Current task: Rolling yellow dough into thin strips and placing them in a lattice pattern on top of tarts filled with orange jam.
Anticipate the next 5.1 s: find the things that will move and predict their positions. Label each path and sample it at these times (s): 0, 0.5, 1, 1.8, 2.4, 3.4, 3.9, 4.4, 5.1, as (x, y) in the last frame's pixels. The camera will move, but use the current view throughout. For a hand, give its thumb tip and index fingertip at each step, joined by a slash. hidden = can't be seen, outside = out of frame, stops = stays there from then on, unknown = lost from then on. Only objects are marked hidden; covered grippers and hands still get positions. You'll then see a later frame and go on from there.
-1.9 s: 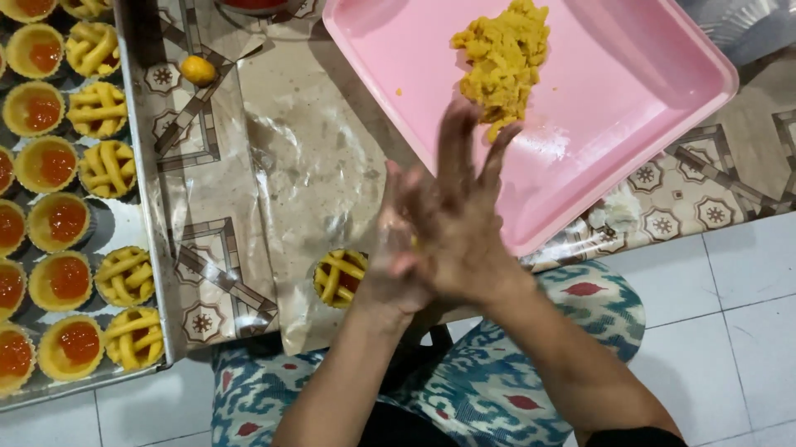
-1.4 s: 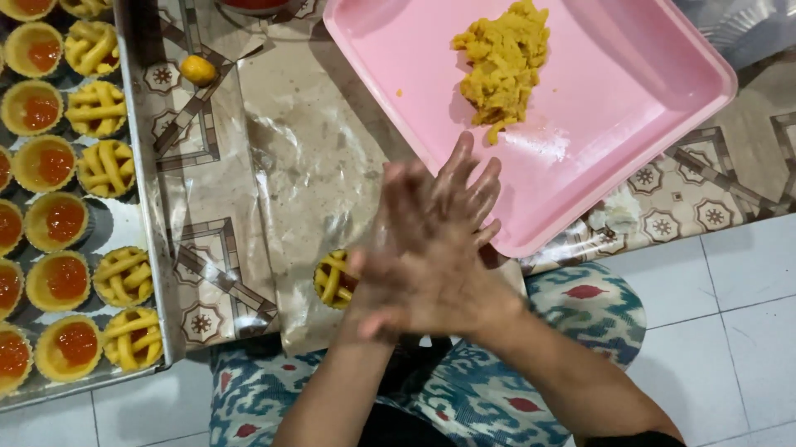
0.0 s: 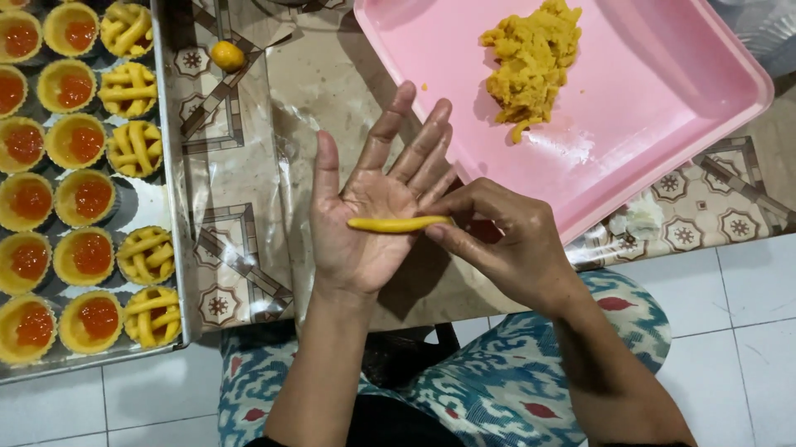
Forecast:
thin yellow dough strip: (398, 225) (447, 213) (431, 205) (401, 231) (449, 240) (385, 253) (396, 256) (405, 263) (410, 272)
left hand: (327, 136)/(407, 94) (435, 239)/(448, 214) (415, 227)/(431, 222) (409, 257)/(410, 233) (360, 228)/(375, 233) (347, 249)/(372, 238) (349, 247)/(381, 239) (380, 247)/(393, 253) (397, 253)/(399, 244)
right hand: (434, 234)/(433, 217) (448, 226)/(458, 161) (419, 266)/(443, 214) (425, 277)/(434, 243) (458, 253)/(466, 235) (395, 262)/(402, 251) (405, 274)/(410, 258) (416, 286)/(411, 268) (421, 300)/(425, 285)

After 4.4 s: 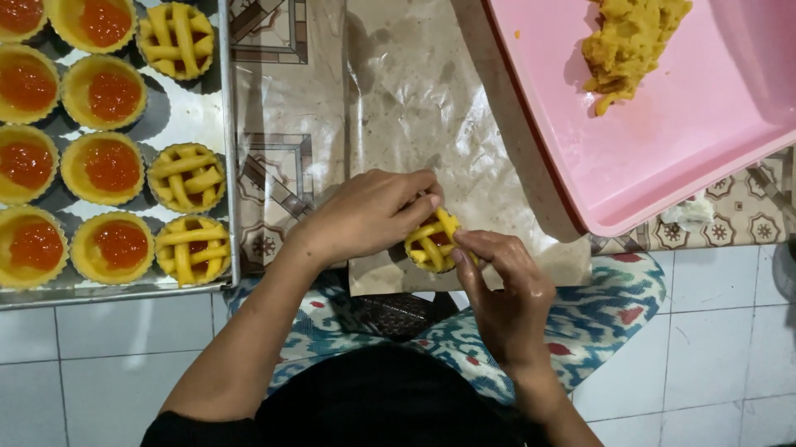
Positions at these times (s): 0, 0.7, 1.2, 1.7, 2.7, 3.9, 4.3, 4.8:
thin yellow dough strip: (448, 225) (447, 234) (439, 236) (438, 235) (432, 234) (426, 224) stops
left hand: (426, 204)/(428, 210) (435, 211)/(434, 199) (419, 222)/(415, 215) (416, 225)/(411, 222) (413, 222)/(404, 221) (399, 209)/(397, 220) stops
right hand: (456, 253)/(456, 233) (454, 266)/(465, 252) (459, 254)/(463, 246) (467, 235)/(470, 225) (461, 241)/(468, 229) (473, 224)/(463, 213) (465, 233)/(460, 214) (460, 242)/(461, 217)

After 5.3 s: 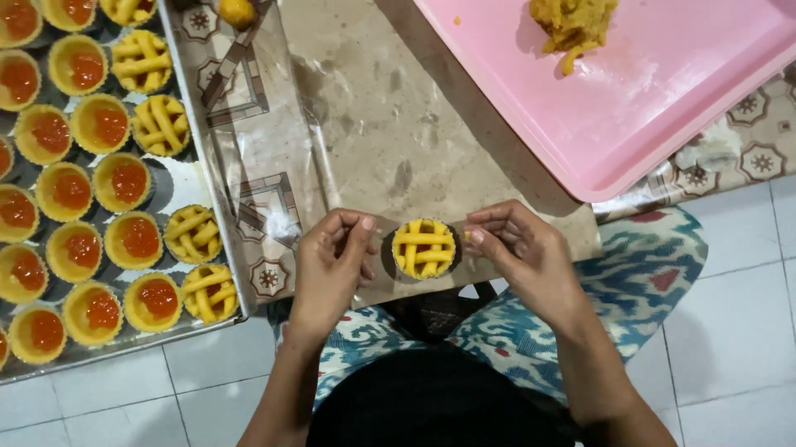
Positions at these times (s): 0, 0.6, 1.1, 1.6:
left hand: (370, 221)/(378, 229) (441, 279)/(447, 244) (458, 315)/(399, 233) (463, 307)/(385, 228)
right hand: (468, 236)/(463, 217) (458, 271)/(461, 251) (629, 80)/(649, 65) (588, 38)/outside

